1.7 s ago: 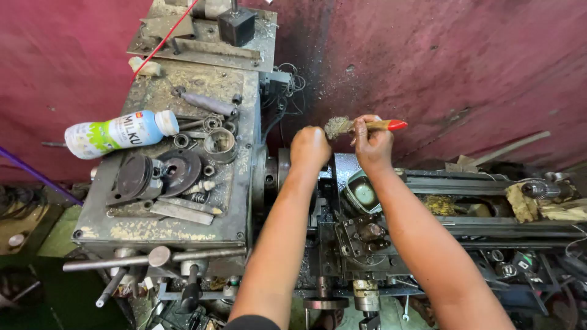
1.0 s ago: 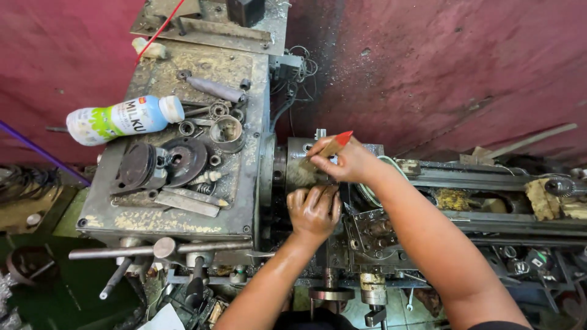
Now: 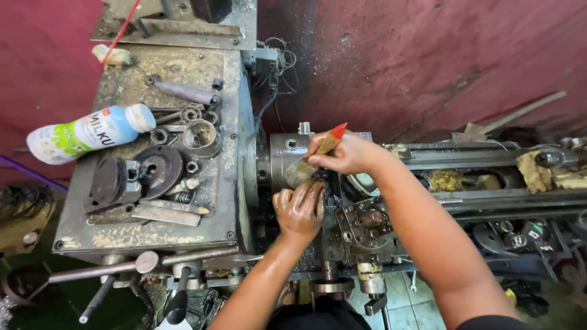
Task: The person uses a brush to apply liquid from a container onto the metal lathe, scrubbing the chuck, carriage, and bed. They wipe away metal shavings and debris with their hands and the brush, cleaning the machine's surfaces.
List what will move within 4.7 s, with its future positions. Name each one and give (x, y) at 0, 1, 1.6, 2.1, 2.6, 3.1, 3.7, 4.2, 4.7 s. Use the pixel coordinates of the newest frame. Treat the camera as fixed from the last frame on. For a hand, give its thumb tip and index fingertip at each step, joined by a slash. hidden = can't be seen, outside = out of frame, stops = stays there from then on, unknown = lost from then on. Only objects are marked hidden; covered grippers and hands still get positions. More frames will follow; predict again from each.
wooden brush with red tip: (317, 154) (323, 123) (328, 122) (353, 115) (345, 130) (315, 137) (326, 115) (328, 111) (318, 125)
left hand: (321, 189)/(321, 184) (324, 187)/(322, 182) (325, 184)/(316, 179) (305, 219)/(313, 213) (323, 215)/(320, 216) (310, 215)/(311, 212) (298, 210)/(318, 200) (301, 212)/(312, 190) (309, 205)/(315, 169)
right hand: (309, 160)/(308, 158) (318, 121)/(320, 125) (321, 121)/(325, 120) (348, 106)/(342, 110) (342, 129)/(333, 135) (306, 134)/(307, 131) (320, 115)/(322, 112) (320, 111)/(326, 111) (310, 127)/(314, 130)

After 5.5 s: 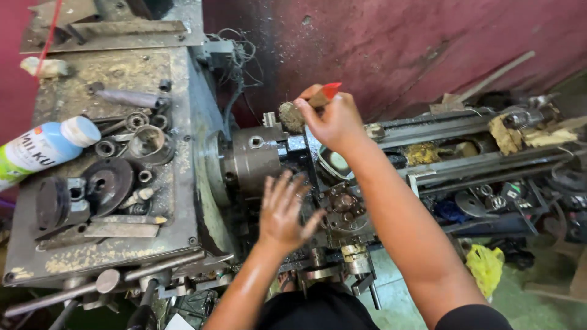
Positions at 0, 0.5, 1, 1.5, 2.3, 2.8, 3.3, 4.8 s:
wooden brush with red tip: (309, 104) (327, 176) (325, 160) (322, 159) (331, 157) (313, 191) (320, 198) (318, 207)
left hand: (323, 210)/(310, 188) (345, 227)/(313, 193) (339, 234)/(313, 193) (337, 231)/(315, 191) (336, 231)/(314, 190) (340, 230)/(313, 194) (340, 230)/(315, 192) (334, 233)/(307, 192)
right hand: (299, 103)/(300, 104) (312, 185)/(328, 189) (320, 161)/(337, 160) (316, 163)/(334, 165) (319, 158)/(337, 164) (295, 195)/(306, 195) (313, 210)/(311, 202) (313, 216)/(311, 203)

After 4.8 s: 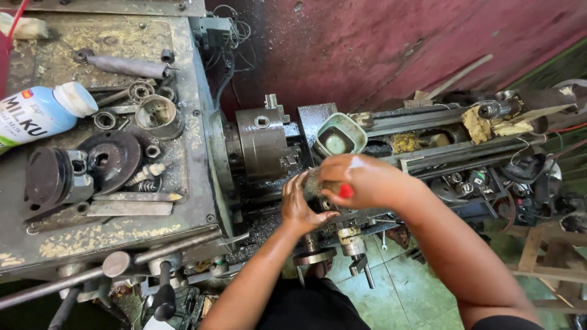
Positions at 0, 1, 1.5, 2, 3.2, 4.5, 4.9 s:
wooden brush with red tip: (327, 186) (359, 215) (359, 207) (356, 207) (397, 203) (363, 239) (333, 249)
left hand: (333, 216)/(306, 176) (334, 223)/(314, 176) (338, 215)/(319, 175) (342, 214)/(324, 174) (351, 210)/(353, 160) (334, 219)/(336, 170) (328, 186)/(336, 172)
right hand: (323, 194)/(319, 183) (348, 221)/(343, 213) (354, 207)/(351, 202) (349, 206)/(349, 201) (382, 193)/(378, 193) (355, 244)/(354, 242) (328, 257)/(325, 255)

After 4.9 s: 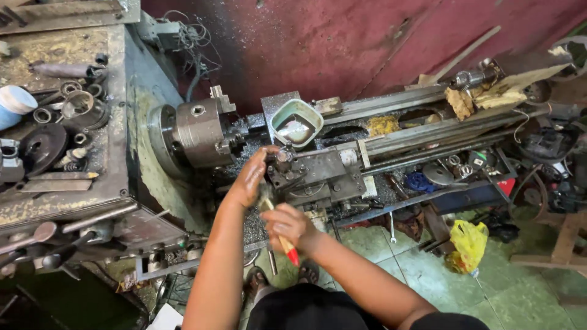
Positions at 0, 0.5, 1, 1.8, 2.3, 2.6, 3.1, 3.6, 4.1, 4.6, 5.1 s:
wooden brush with red tip: (278, 225) (315, 208) (306, 212) (346, 192) (352, 173) (340, 161) (367, 157) (369, 165) (306, 219) (352, 204) (289, 228)
left hand: (263, 163)/(279, 151) (270, 163)/(277, 160) (274, 155)/(275, 160) (303, 157)/(283, 142) (291, 148)/(288, 157) stops
right hand: (270, 233)/(270, 232) (313, 216)/(306, 206) (299, 215)/(294, 210) (342, 192)/(338, 191) (345, 172)/(341, 171) (332, 165)/(328, 159) (361, 162)/(357, 153) (366, 165)/(362, 156) (297, 217)/(293, 213) (345, 203)/(345, 197) (274, 223)/(277, 217)

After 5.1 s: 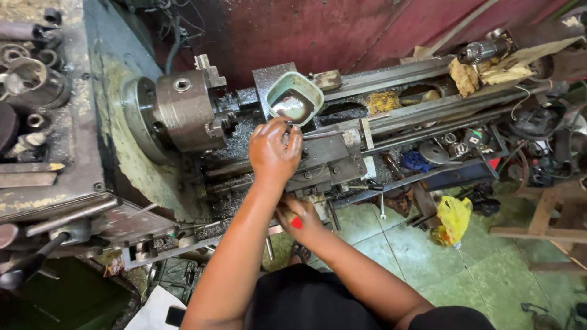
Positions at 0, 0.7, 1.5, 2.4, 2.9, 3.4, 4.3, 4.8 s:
wooden brush with red tip: (289, 215) (313, 201) (283, 213) (284, 217) (284, 184) (258, 132) (280, 203) (275, 211)
left hand: (295, 128)/(288, 139) (298, 129)/(291, 138) (301, 136)/(293, 139) (273, 130)/(290, 129) (240, 158)/(252, 139) (221, 153)/(255, 137) (239, 146)/(253, 131) (322, 140)/(310, 149)
right hand: (273, 209)/(276, 203) (301, 188)/(304, 187) (271, 203)/(275, 203) (276, 210)/(277, 205) (276, 177)/(277, 176) (241, 132)/(247, 131) (273, 198)/(277, 196) (265, 205)/(266, 203)

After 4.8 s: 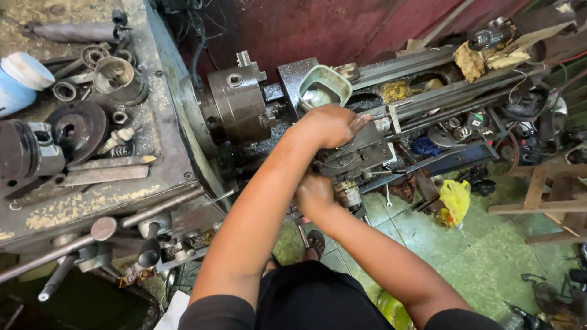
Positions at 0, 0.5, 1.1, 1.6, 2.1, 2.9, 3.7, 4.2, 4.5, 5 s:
wooden brush with red tip: (318, 195) (312, 202) (372, 173) (403, 156) (416, 139) (370, 122) (382, 110) (376, 109) (389, 114) (377, 122)
left hand: (371, 122)/(352, 133) (361, 123)/(357, 123) (337, 201)/(339, 174) (366, 194)/(365, 158) (379, 137)/(379, 119) (387, 173)/(385, 168) (336, 105)/(340, 98) (338, 111)/(336, 109) (335, 116)/(335, 111) (334, 114)/(335, 108)
right hand: (300, 193)/(302, 190) (306, 193)/(306, 188) (364, 166)/(364, 167) (397, 146)/(394, 144) (406, 135)/(402, 136) (357, 119)/(354, 122) (371, 104)/(359, 112) (368, 100)/(357, 105) (383, 104)/(372, 106) (364, 114)/(357, 115)

